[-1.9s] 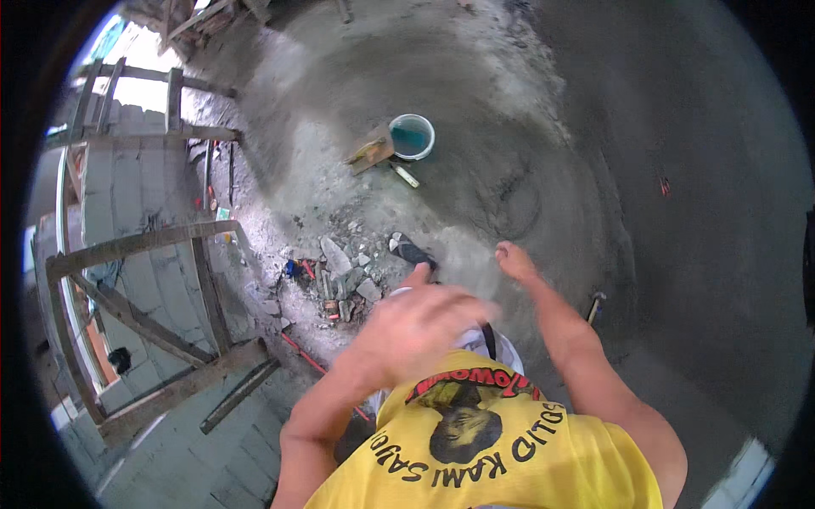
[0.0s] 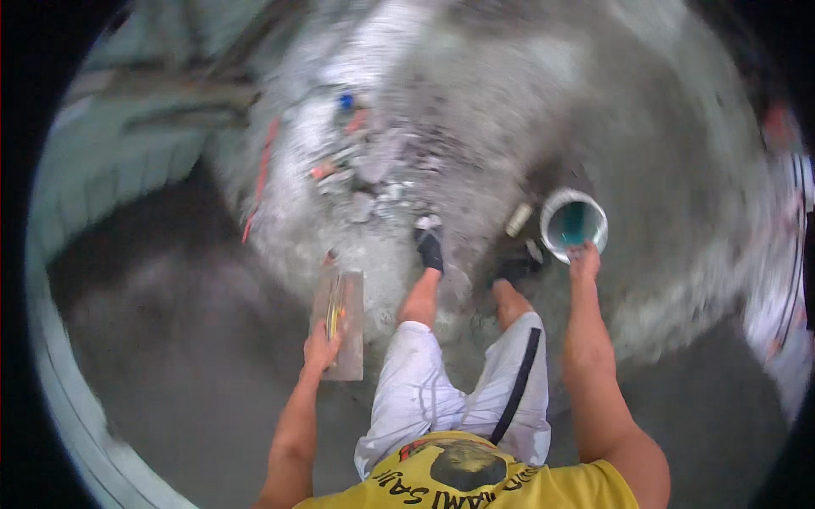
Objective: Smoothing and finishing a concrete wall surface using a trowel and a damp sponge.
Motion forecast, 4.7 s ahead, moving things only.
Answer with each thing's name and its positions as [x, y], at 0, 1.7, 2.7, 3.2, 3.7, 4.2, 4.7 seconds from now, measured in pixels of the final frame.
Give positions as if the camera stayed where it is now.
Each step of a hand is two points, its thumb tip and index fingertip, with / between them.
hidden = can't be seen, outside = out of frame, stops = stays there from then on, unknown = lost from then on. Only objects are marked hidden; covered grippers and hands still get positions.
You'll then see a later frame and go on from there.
white plastic bucket: [573, 225] [270, 245] stops
wooden float trowel with yellow handle: [336, 323] [305, 372] [265, 149] [276, 140] [159, 268] [142, 289] [148, 267]
teal sponge: [574, 224] [270, 249] [272, 238] [257, 263] [140, 308] [141, 326] [122, 309]
left hand: [344, 331]/[330, 323] [295, 388]/[297, 384] [282, 233]/[270, 239] [259, 264]/[267, 259] [144, 323]/[146, 309] [139, 337]/[140, 320] [117, 314]/[131, 300]
right hand: [588, 241]/[583, 242] [273, 246]/[279, 244] [257, 158]/[259, 152] [265, 151]/[269, 141] [156, 271]/[163, 276] [140, 300]/[149, 309] [142, 279]/[148, 272]

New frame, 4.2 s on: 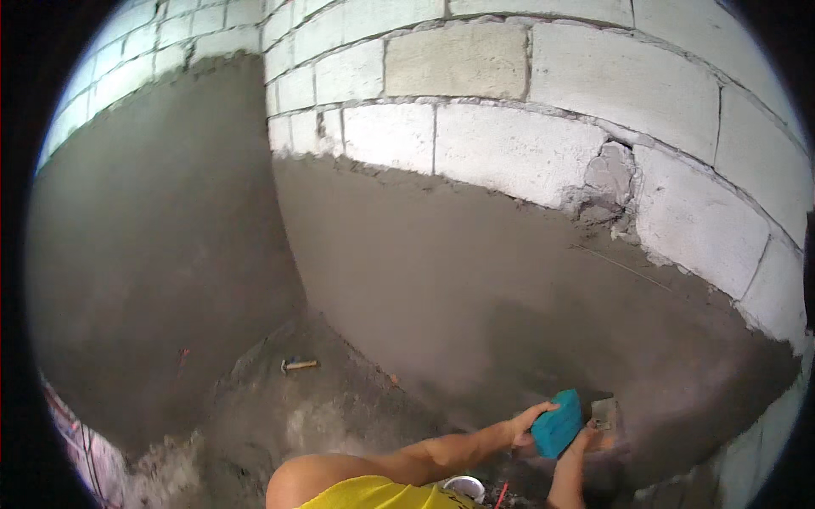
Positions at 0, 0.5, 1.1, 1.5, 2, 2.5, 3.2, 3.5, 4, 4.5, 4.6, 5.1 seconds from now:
wooden float trowel with yellow handle: [596, 426] [596, 449] [626, 331] [669, 314] [684, 311] [669, 380] [657, 305] [665, 346] [696, 362] [681, 394] [709, 396] [721, 361]
teal sponge: [556, 424] [591, 437] [472, 406] [312, 504] [390, 455] [657, 320] [316, 489] [318, 493] [410, 456] [650, 396] [698, 353] [414, 461]
left hand: [559, 406]/[569, 418] [607, 425]/[592, 435] [466, 399]/[466, 400] [301, 489]/[312, 488] [370, 450]/[385, 442] [666, 327]/[649, 301] [302, 475]/[308, 475] [302, 479]/[311, 477] [394, 441]/[407, 436] [663, 394]/[643, 378] [710, 358]/[692, 339] [427, 447]/[414, 445]
right hand: [594, 415]/[579, 405] [594, 443]/[594, 442] [617, 343]/[622, 335] [647, 327]/[657, 306] [660, 326]/[668, 306] [665, 390]/[669, 379] [629, 324]/[639, 308] [647, 351]/[651, 337] [683, 372]/[691, 359] [672, 402]/[675, 402] [702, 400]/[699, 400] [713, 367]/[713, 366]

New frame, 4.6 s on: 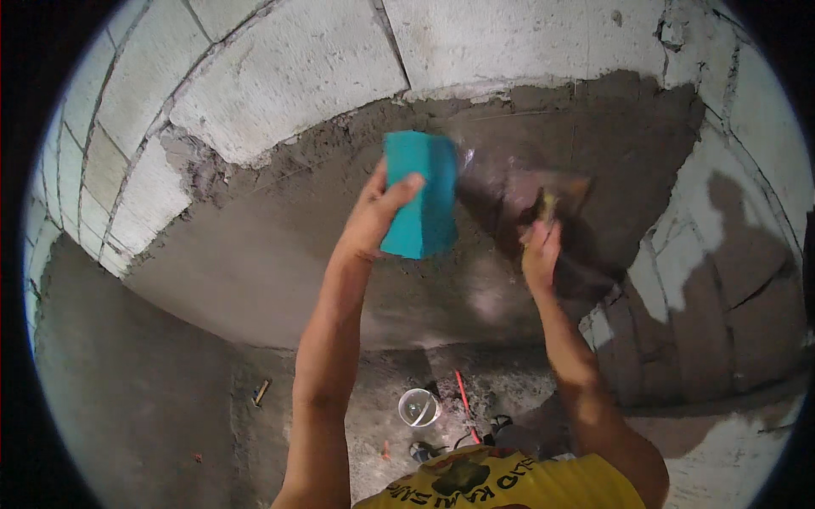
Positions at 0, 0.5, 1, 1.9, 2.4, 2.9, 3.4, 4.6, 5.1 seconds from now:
wooden float trowel with yellow handle: [548, 210] [514, 166] [519, 125] [548, 121] [476, 115] [342, 182] [365, 217] [591, 169] [558, 152]
teal sponge: [419, 195] [315, 420] [330, 479] [378, 285] [331, 382] [323, 486] [313, 455] [360, 362] [332, 415]
left hand: [421, 198]/[417, 178] [311, 406]/[311, 406] [312, 473]/[322, 474] [378, 277]/[367, 261] [320, 373]/[315, 377] [310, 469]/[316, 473] [299, 445]/[305, 446] [349, 351]/[352, 353] [309, 408]/[331, 402]
right hand: [536, 222]/[537, 222] [500, 182]/[509, 177] [502, 137]/[507, 135] [544, 133]/[544, 139] [457, 140]/[465, 133] [344, 189]/[356, 168] [359, 226]/[361, 201] [618, 163]/[610, 161] [557, 148]/[553, 151]

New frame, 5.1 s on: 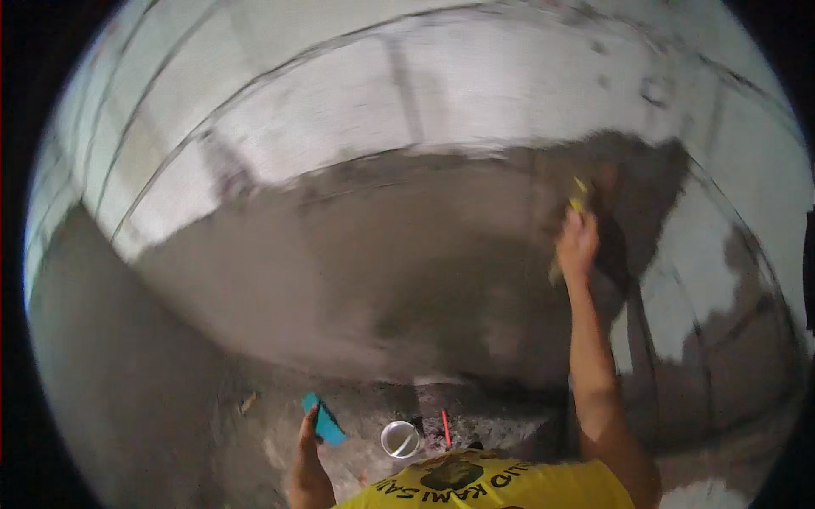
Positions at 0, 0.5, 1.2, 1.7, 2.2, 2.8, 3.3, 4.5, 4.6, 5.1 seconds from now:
wooden float trowel with yellow handle: [576, 216] [644, 221] [593, 243] [569, 224] [613, 191] [573, 229] [555, 305] [558, 213] [520, 248] [528, 284]
teal sponge: [323, 419] [365, 390] [495, 308] [337, 385] [338, 396] [346, 390] [481, 293] [307, 411] [312, 404] [322, 378]
left hand: [303, 407]/[325, 408] [364, 373]/[367, 380] [507, 302]/[492, 279] [340, 368]/[330, 367] [330, 382]/[331, 388] [338, 371]/[344, 380] [492, 284]/[482, 260] [305, 396]/[299, 399] [311, 389]/[302, 393] [314, 365]/[318, 367]
right hand: [575, 213]/[571, 215] [649, 214]/[642, 220] [631, 249]/[618, 247] [573, 227]/[573, 230] [622, 183]/[618, 185] [571, 230]/[581, 222] [580, 307]/[581, 305] [572, 223]/[569, 222] [502, 247]/[517, 246] [504, 299]/[517, 284]

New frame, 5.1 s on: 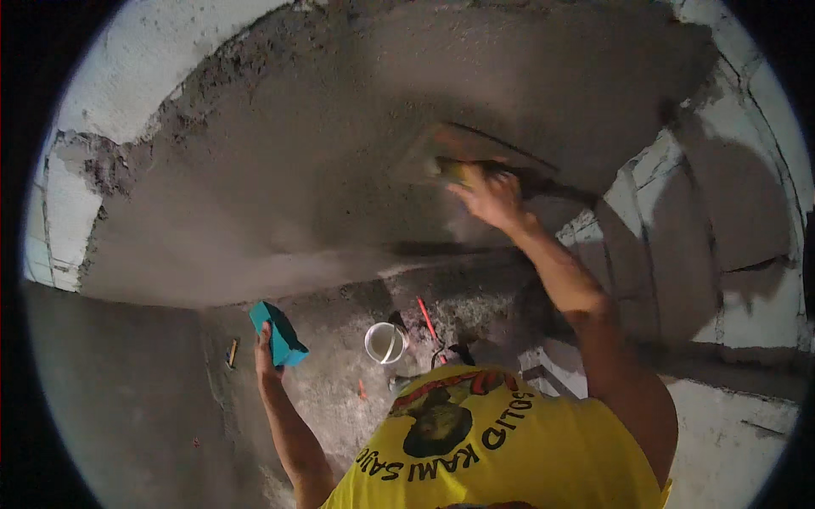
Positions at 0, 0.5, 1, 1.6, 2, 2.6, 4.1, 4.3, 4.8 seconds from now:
wooden float trowel with yellow handle: [481, 165] [502, 180] [531, 156] [441, 99] [455, 80] [404, 154] [296, 192] [403, 194] [367, 157]
teal sponge: [278, 333] [284, 376] [276, 390] [275, 382] [264, 380] [344, 297] [307, 413] [303, 356] [290, 256]
left hand: [263, 327]/[269, 322] [271, 366]/[271, 371] [260, 382]/[266, 379] [261, 378]/[264, 375] [250, 371]/[255, 365] [347, 292]/[335, 275] [297, 404]/[298, 407] [302, 351]/[299, 338] [282, 250]/[272, 245]
right hand: [454, 188]/[467, 168] [468, 198]/[474, 175] [507, 169]/[512, 145] [407, 145]/[422, 115] [417, 124]/[427, 84] [372, 191]/[374, 162] [292, 223]/[286, 200] [393, 225]/[376, 201] [352, 194]/[347, 165]

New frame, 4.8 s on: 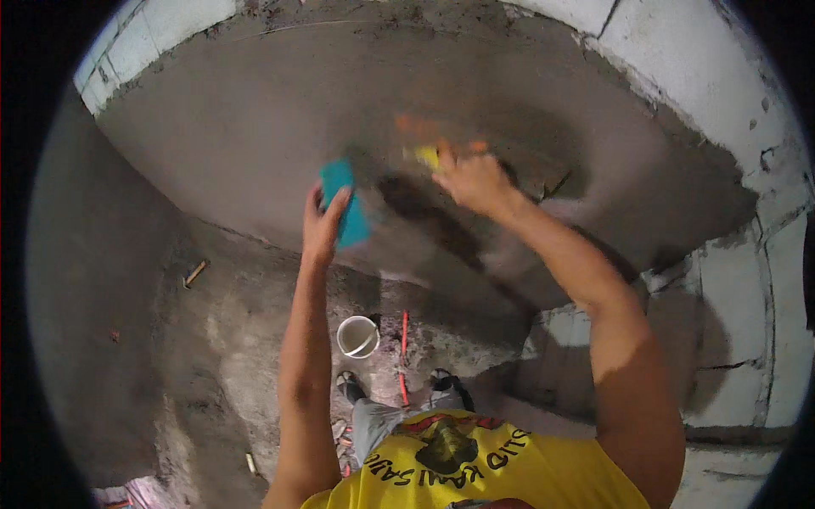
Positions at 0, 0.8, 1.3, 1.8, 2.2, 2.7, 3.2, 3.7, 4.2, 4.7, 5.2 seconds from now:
wooden float trowel with yellow handle: [474, 157] [429, 53] [430, 77] [596, 217] [582, 200] [541, 192] [571, 210] [528, 211] [537, 150] [619, 172] [707, 181]
teal sponge: [344, 204] [238, 393] [243, 372] [247, 353] [303, 297] [407, 217] [261, 302] [276, 312] [284, 309] [642, 222] [408, 267]
left hand: [346, 192]/[325, 184] [230, 378]/[227, 382] [236, 357]/[230, 361] [244, 336]/[237, 339] [312, 285]/[306, 279] [420, 217]/[415, 182] [270, 293]/[261, 280] [285, 298]/[277, 298] [293, 297]/[289, 297] [664, 231]/[652, 205] [434, 262]/[414, 247]
right hand: [442, 179]/[450, 153] [401, 73]/[418, 50] [412, 90]/[440, 75] [626, 235]/[614, 230] [608, 212]/[605, 207] [563, 202]/[560, 198] [603, 228]/[598, 219] [559, 236]/[554, 227] [576, 175]/[577, 171] [610, 206]/[613, 207] [699, 199]/[707, 195]

